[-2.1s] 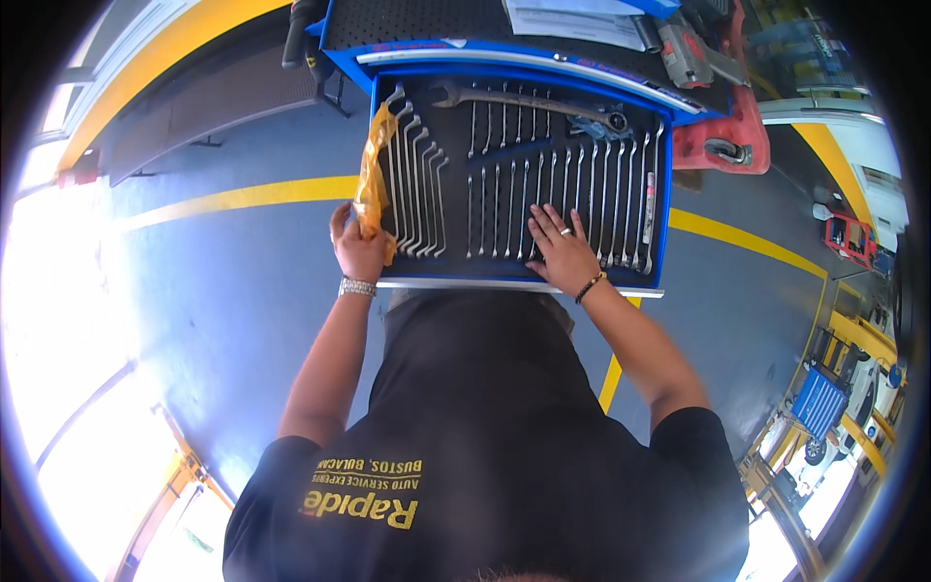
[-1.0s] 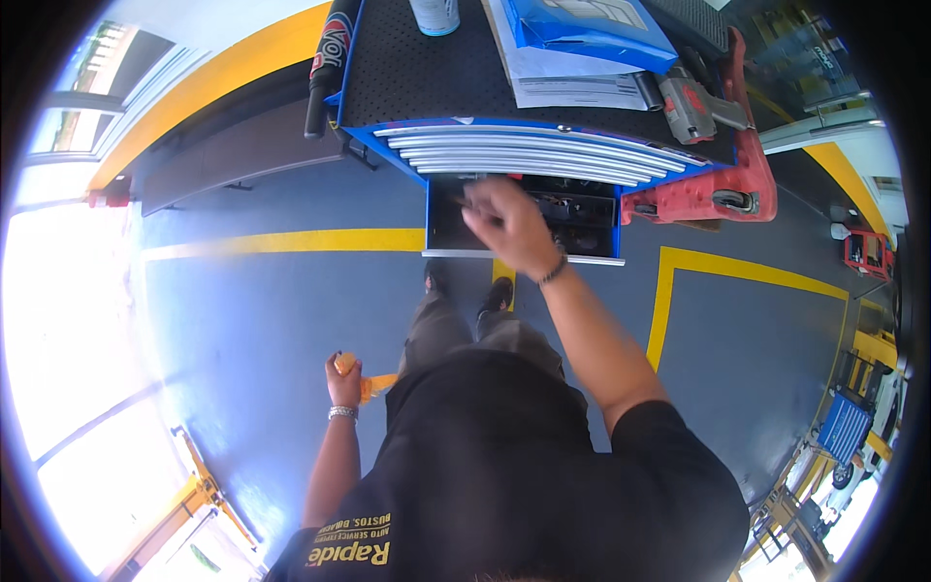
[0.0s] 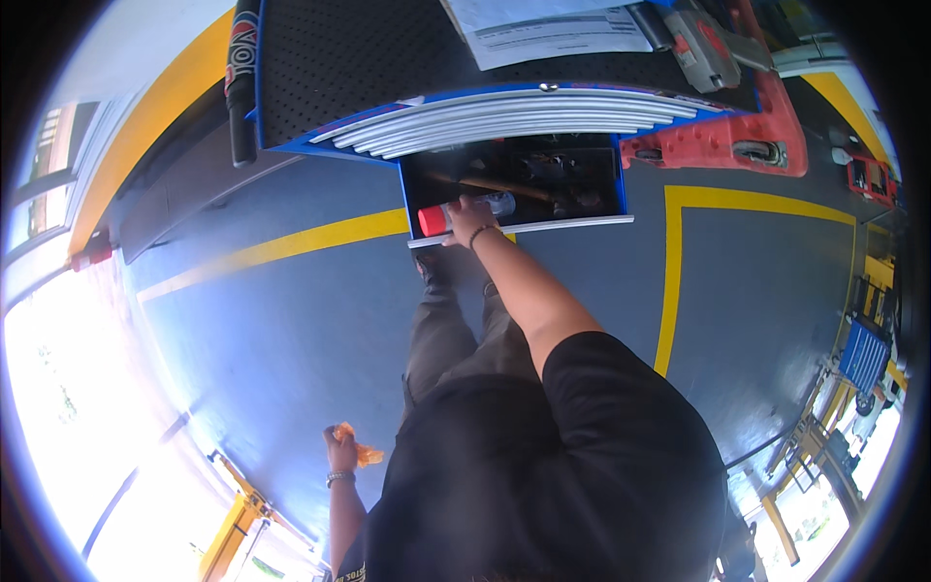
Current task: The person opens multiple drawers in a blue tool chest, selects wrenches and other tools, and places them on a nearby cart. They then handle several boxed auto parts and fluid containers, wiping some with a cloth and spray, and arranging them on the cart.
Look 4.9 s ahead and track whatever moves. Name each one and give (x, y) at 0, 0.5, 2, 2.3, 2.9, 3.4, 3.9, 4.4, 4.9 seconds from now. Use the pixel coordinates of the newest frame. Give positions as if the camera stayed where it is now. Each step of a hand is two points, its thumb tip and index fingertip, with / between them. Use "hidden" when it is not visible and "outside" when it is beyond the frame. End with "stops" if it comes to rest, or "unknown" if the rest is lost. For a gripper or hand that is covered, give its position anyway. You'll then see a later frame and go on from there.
orange plastic bag: (358, 448) (360, 427) (350, 341) (409, 396) (545, 497) (599, 483) (573, 579) outside outside
shallow blue tool drawer: (516, 132) (510, 127) (535, 157) (535, 157) (535, 157) (535, 157) hidden hidden hidden
spray can with red cap: (465, 212) (472, 213) (482, 230) (542, 269) hidden hidden hidden hidden hidden
blue plastic bag: hidden hidden hidden (617, 511) (617, 511) (619, 510) outside outside outside
left hand: (348, 434)/(335, 423) (360, 420)/(347, 404) (338, 321)/(338, 306) (437, 230)/(487, 226) (552, 504)/(560, 497) (614, 498)/(641, 483) (586, 581)/(596, 577) outside (543, 557)/(585, 560)
right hand: (442, 234)/(449, 198) (556, 130)/(524, 128) (501, 212)/(495, 201) (453, 276)/(455, 247) (550, 529)/(579, 530) (489, 573)/(492, 569) outside outside/(547, 580) outside

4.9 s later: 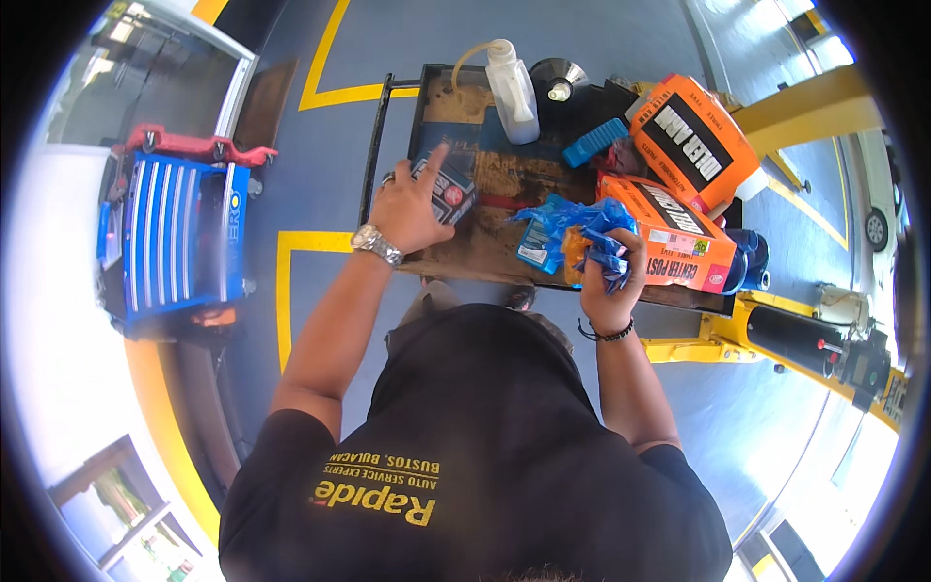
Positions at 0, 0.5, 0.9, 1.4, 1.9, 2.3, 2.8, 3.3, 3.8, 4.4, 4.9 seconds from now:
orange plastic bag: (585, 259) (542, 282) hidden hidden hidden hidden (558, 226) hidden hidden hidden hidden
blue plastic bag: (594, 233) (554, 266) (483, 269) (485, 263) (494, 255) (503, 257) (566, 212) (464, 158) (377, 189) (407, 257) (399, 255)
FC-158 fuel filter box: (436, 189) (450, 212) (452, 211) (453, 207) (453, 208) (453, 213) (394, 226) (394, 226) (443, 214) stops
left hand: (446, 232)/(439, 146) (437, 257)/(481, 200) (434, 249)/(472, 210) (436, 249)/(473, 212) (434, 251)/(472, 212) (457, 253)/(488, 226) (519, 277)/(535, 186) (485, 165)/(478, 145) (374, 146)/(376, 165) (417, 255)/(420, 202) (410, 243)/(412, 189)
right hand: (590, 252)/(603, 233) (559, 262)/(555, 245) (485, 273)/(477, 237) (477, 266)/(470, 234) (478, 264)/(472, 233) (497, 260)/(488, 231) (600, 210)/(584, 199) (484, 183)/(494, 140) (466, 240)/(489, 213) (436, 240)/(475, 221) (470, 243)/(467, 222)

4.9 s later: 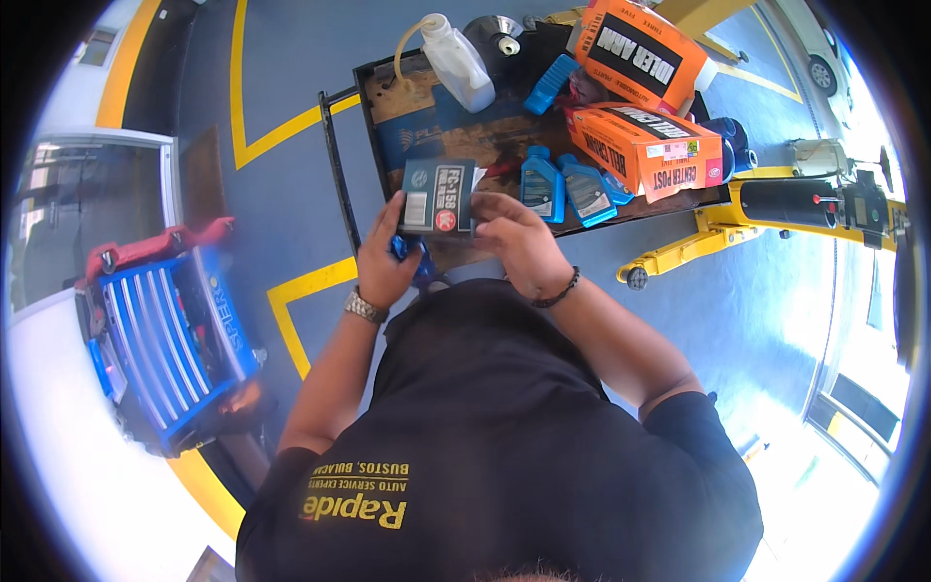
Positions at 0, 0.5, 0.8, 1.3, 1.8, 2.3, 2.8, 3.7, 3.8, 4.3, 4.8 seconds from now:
blue plastic bag: (412, 259) (401, 229) (408, 227) (431, 239) (519, 229) (600, 189) (641, 78) hidden hidden hidden hidden
FC-158 fuel filter box: (438, 198) (417, 182) (417, 183) (427, 183) stops
orange Center Post box: (647, 150) (647, 150) (647, 150) (647, 150) (643, 152) (650, 118) (647, 101) (650, 109) stops
left hand: (415, 245)/(397, 191) (431, 229)/(355, 199) (435, 231)/(358, 201) (440, 246)/(435, 202) (523, 214)/(529, 206) (610, 196)/(602, 171) (656, 141)/(662, 107) (641, 144)/(660, 126) (642, 142)/(661, 125) (646, 151)/(659, 137) (639, 144)/(659, 133)
right hand: (480, 220)/(466, 201) (438, 194)/(427, 201) (441, 210)/(437, 197) (488, 234)/(477, 197) (676, 188)/(676, 127) (675, 115)/(668, 90) (672, 48)/(670, 46) (684, 140)/(690, 114) (684, 140)/(690, 116) (686, 150)/(694, 127) (712, 166)/(718, 165)

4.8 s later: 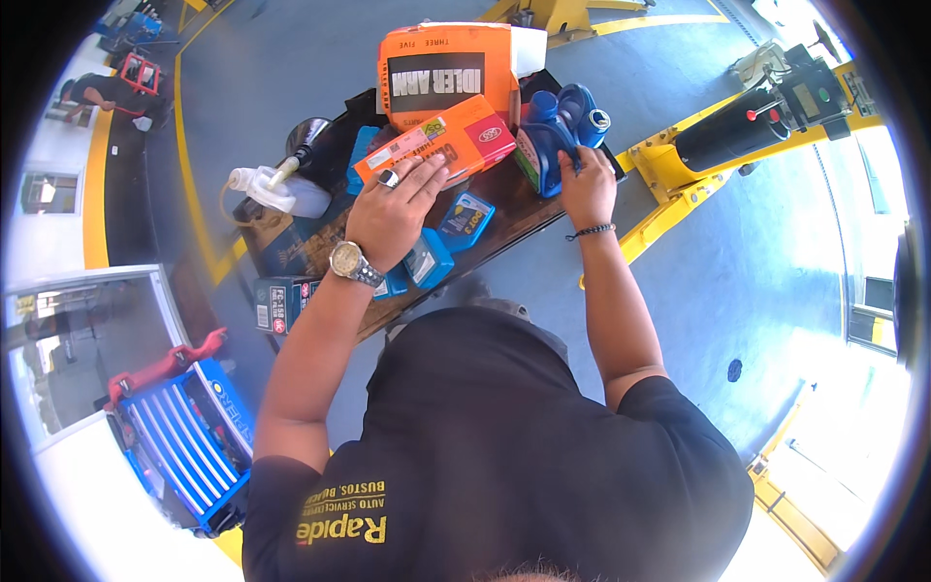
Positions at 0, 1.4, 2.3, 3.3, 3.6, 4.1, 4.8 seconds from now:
orange Center Post box: (436, 150) (445, 180) stops
dark blue capped oil bottle: (543, 148) (543, 148) (543, 148) (573, 149) (436, 250) (346, 349) (337, 344)
left hand: (424, 195)/(439, 171) (427, 273)/(435, 254) (388, 326)/(381, 319) (362, 373)/(358, 367) (344, 366)/(328, 352) (354, 377)/(316, 332) (354, 365)/(312, 338)
right hand: (562, 154)/(575, 148) (608, 107)/(627, 103) (548, 203)/(575, 185) (606, 133)/(636, 127) (525, 222)/(542, 188) (336, 376)/(303, 340) (322, 250)/(321, 204)

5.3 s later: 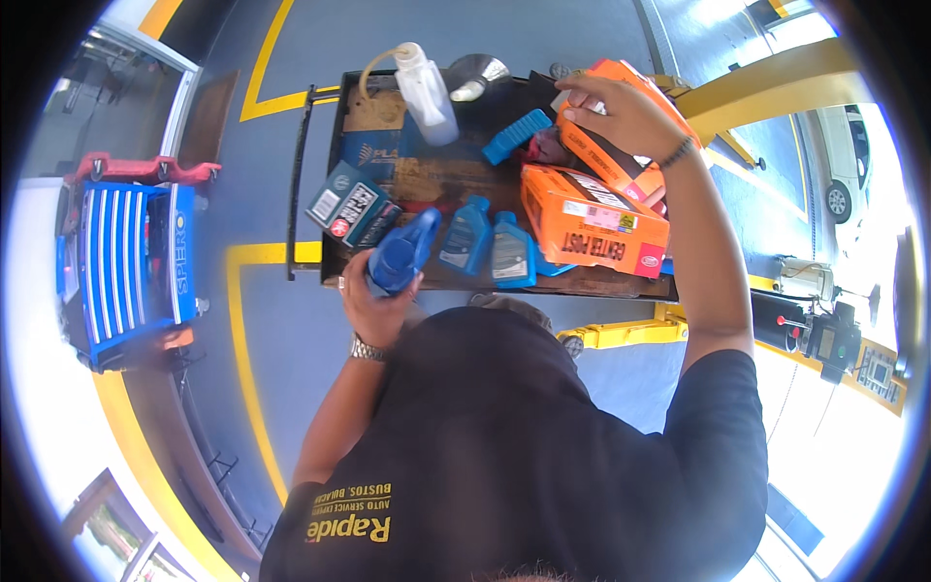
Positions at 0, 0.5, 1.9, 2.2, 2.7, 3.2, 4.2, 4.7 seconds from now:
orange Center Post box: (594, 221) (594, 221) (601, 183) (594, 198) (597, 206) (585, 215) (590, 208) (551, 220)
orange Idler Arm box: (623, 128) (627, 134) (627, 134) (624, 131) (604, 124) (609, 170) (615, 129) (617, 131)
dark blue capped oil bottle: (402, 255) (378, 236) (417, 232) stops
dark blue uncapped oil bottle: (693, 249) (693, 249) (626, 278) stops
left hand: (415, 277)/(370, 252) (394, 274)/(345, 260) (549, 204)/(601, 139) (546, 217)/(594, 159) (546, 229)/(597, 168) (542, 246)/(590, 180) (557, 236)/(577, 166) (490, 259)/(476, 230)
right hand: (574, 119)/(565, 90) (716, 249)/(728, 235) (631, 283)/(649, 284) (679, 141)/(704, 131) (647, 134)/(659, 106) (652, 209)/(665, 165) (664, 135)/(673, 118) (661, 279)/(662, 262)

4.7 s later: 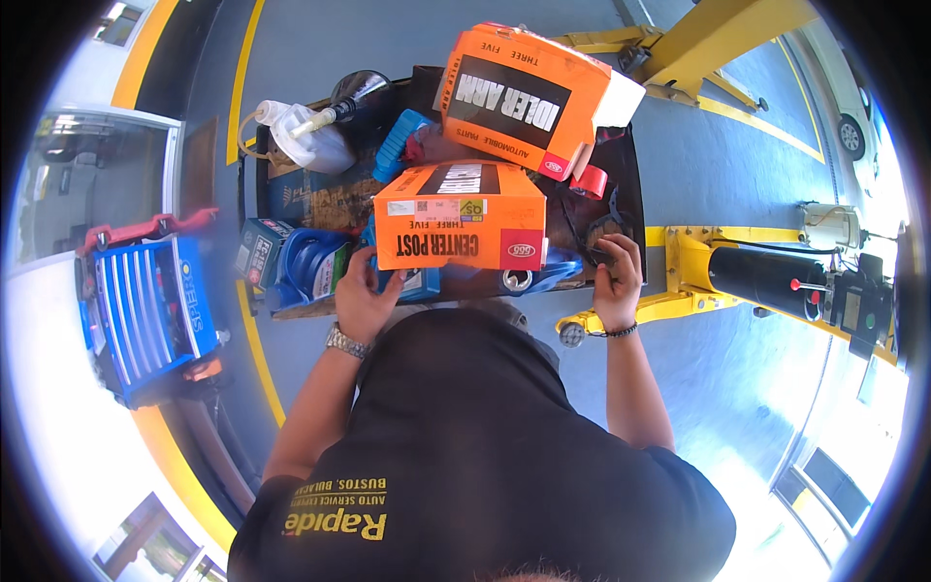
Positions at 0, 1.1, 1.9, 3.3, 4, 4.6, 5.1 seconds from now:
orange Center Post box: (460, 218) (491, 204) (502, 199) (457, 182) (454, 181) (447, 174) (449, 182)
left hand: (397, 273)/(379, 248) (461, 243)/(479, 195) (427, 197)/(481, 138) (417, 245)/(408, 229) (420, 250)/(406, 236) (408, 243)/(395, 229) (390, 231)/(380, 219)
right hand: (606, 261)/(602, 240) (513, 262)/(528, 214) (650, 181)/(652, 168) (607, 148)/(597, 132) (613, 170)/(610, 139) (619, 146)/(620, 118) (578, 142)/(567, 129)

